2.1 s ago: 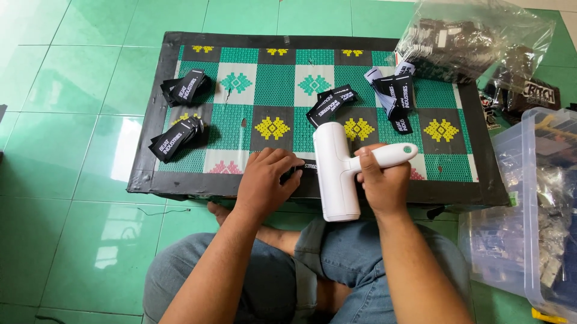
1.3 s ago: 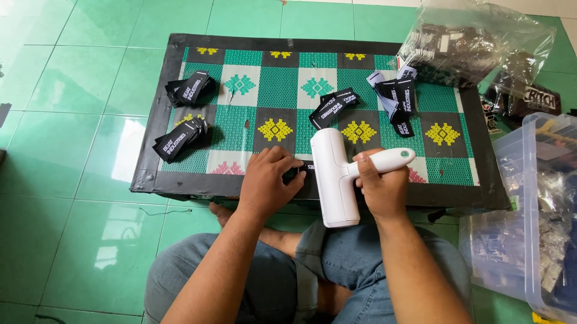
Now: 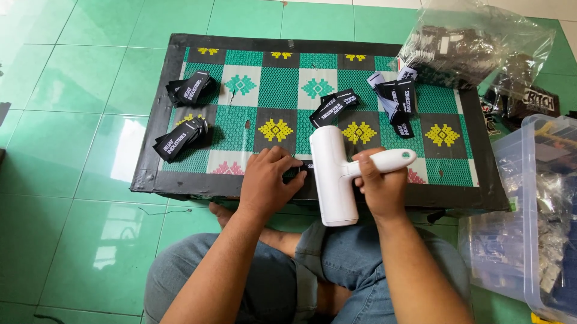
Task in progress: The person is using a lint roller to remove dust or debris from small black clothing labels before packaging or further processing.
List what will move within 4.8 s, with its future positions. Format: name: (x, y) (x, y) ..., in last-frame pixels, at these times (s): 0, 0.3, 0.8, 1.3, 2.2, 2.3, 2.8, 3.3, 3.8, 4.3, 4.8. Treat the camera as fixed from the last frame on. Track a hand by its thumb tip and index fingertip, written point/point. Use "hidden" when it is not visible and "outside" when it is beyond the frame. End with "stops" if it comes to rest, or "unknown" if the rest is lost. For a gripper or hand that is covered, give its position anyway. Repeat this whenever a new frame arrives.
white lint roller: (344, 173) (352, 172) (363, 168) (351, 175) (367, 167) (377, 159) (383, 157) (379, 158) (346, 173) (362, 170) (344, 174)
black clothing label with pale back: (307, 166) (310, 166) (313, 167) (311, 166) (319, 172) (321, 178) (344, 206) (300, 153) (310, 162) (319, 165) (310, 164)
left hand: (304, 174)/(300, 165) (302, 175)/(300, 164) (303, 174)/(300, 165) (303, 174)/(300, 165) (303, 175)/(305, 164) (304, 178)/(309, 169) (330, 206)/(328, 203) (297, 176)/(296, 167) (304, 177)/(308, 168) stops
right hand: (363, 154)/(355, 160) (368, 149)/(363, 156) (392, 146)/(378, 153) (364, 156)/(361, 162) (388, 147)/(380, 151) (404, 142)/(394, 146) (415, 139)/(400, 145) (410, 140)/(396, 146) (369, 155)/(357, 160) (378, 150)/(372, 155) (361, 155)/(354, 161)

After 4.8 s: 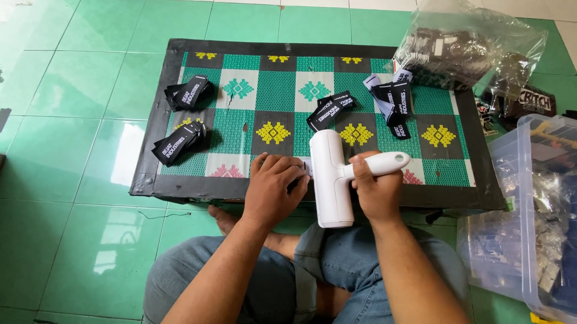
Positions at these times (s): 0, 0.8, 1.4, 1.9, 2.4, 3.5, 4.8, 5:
white lint roller: (342, 176) (341, 175) (352, 172) (363, 170) (377, 163) (376, 164) (342, 175) (345, 175)
black clothing label with pale back: (307, 166) (306, 165) (312, 166) (317, 166) (322, 166) (310, 170) (308, 165) (310, 165)
left hand: (305, 178)/(305, 174) (304, 177)/(304, 174) (305, 176)/(305, 173) (306, 177)/(306, 172) (311, 181)/(306, 173) (314, 179)/(303, 161) (310, 183)/(310, 172) (309, 180)/(310, 172)
right hand: (358, 157)/(351, 162) (356, 156)/(350, 162) (376, 153)/(365, 158) (379, 153)/(375, 154) (406, 144)/(394, 149) (404, 144)/(393, 149) (360, 156)/(351, 163) (363, 154)/(355, 161)

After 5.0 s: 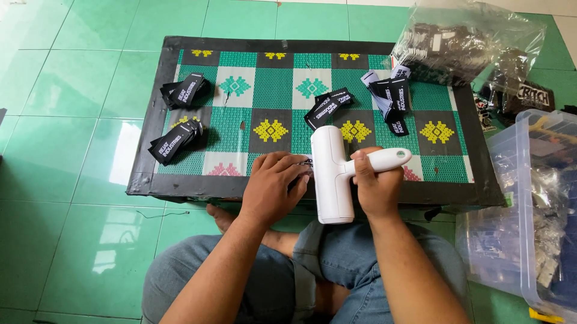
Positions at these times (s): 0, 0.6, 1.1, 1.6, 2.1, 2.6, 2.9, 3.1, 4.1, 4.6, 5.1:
white lint roller: (343, 172) (339, 169) (344, 169) (352, 167) (348, 168) (352, 166) (357, 167) (368, 163) (346, 169) stops
right hand: (361, 151)/(353, 158) (355, 151)/(350, 157) (364, 151)/(357, 155) (377, 147)/(368, 153) (364, 149)/(360, 153) (374, 147)/(366, 153) (375, 148)/(370, 152) (398, 142)/(387, 148) (370, 150)/(360, 156) (366, 150)/(361, 155) (373, 151)/(364, 156)

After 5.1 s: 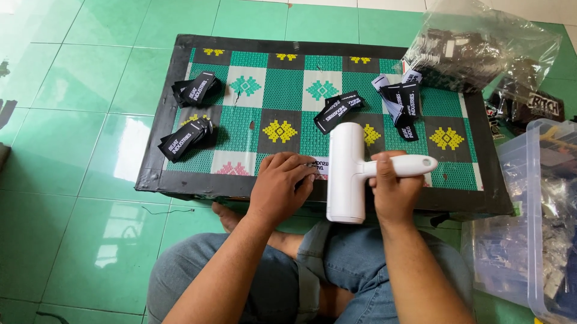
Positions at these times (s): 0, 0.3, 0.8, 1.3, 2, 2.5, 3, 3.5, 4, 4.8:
white lint roller: (358, 171) (351, 173) (360, 170) (368, 171) (356, 172) (376, 164) stops
black clothing label with pale back: (319, 166) (316, 166) (319, 166) (321, 166) (319, 165) (327, 181) (329, 193) (317, 200) (210, 140) (184, 138)
left hand: (312, 176)/(315, 170) (312, 177)/(314, 171) (313, 176)/(315, 171) (313, 177)/(315, 171) (313, 177)/(314, 171) (316, 205)/(319, 193) (291, 197)/(287, 192) (301, 206)/(303, 203) (186, 148)/(193, 142) (295, 151)/(291, 142)
right hand: (383, 155)/(373, 159) (369, 156)/(363, 161) (388, 154)/(377, 158) (386, 152)/(381, 158) (374, 153)/(370, 158) (403, 145)/(394, 151) (401, 144)/(393, 151) (410, 142)/(398, 149) (403, 142)/(393, 149) (405, 142)/(395, 148)

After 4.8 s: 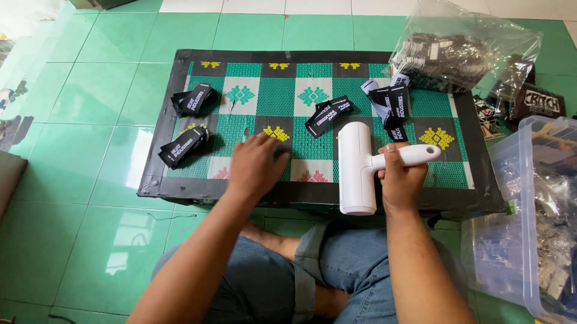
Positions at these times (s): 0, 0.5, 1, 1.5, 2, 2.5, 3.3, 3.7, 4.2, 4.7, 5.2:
white lint roller: (367, 166) (366, 166) (365, 166) (363, 165) (364, 165) (335, 172) (333, 174) (353, 174) (344, 176) (345, 178) (359, 176)
black clothing label with white lettering: (322, 120) (322, 117) (285, 132) (292, 149) (311, 159) (301, 165) (303, 168) (311, 169) (308, 167) (308, 168) (313, 169)
left hand: (287, 156)/(283, 147) (315, 126)/(309, 121) (295, 145)/(281, 138) (280, 169)/(284, 158) (297, 173)/(301, 160) (292, 176)/(298, 169) stops
right hand: (391, 143)/(382, 150) (387, 145)/(379, 150) (385, 145)/(376, 151) (384, 145)/(376, 151) (390, 141)/(374, 152) (359, 154)/(350, 159) (347, 157)/(346, 162) (369, 157)/(366, 161) (368, 158)/(357, 165) (361, 157)/(354, 163) (375, 154)/(368, 163)

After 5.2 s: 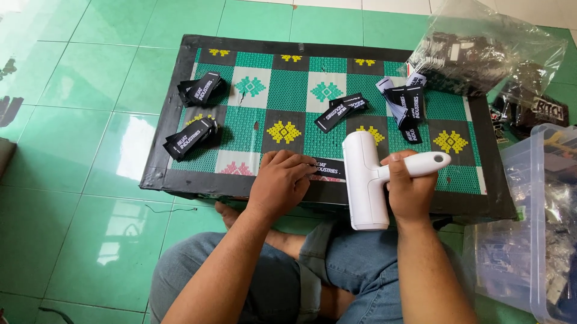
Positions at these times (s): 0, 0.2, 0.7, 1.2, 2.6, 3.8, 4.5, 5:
white lint roller: (375, 177) (365, 175) (354, 175) (370, 174) (373, 173) (382, 169) (359, 176) (350, 176)
black clothing label with white lettering: (328, 168) (325, 167) (321, 167) (326, 167) (326, 167) (311, 159) (323, 166) (318, 166)
left hand: (310, 176)/(315, 170) (310, 176)/(315, 171) (308, 175)/(315, 170) (308, 175)/(314, 171) (308, 175)/(314, 170) (302, 165)/(302, 163) (317, 181)/(322, 175) (317, 179)/(319, 177)
right hand: (394, 155)/(385, 164) (394, 157)/(381, 162) (371, 159)/(365, 164) (388, 157)/(382, 161) (390, 155)/(384, 159) (412, 148)/(399, 155) (383, 157)/(371, 164) (365, 156)/(359, 163)

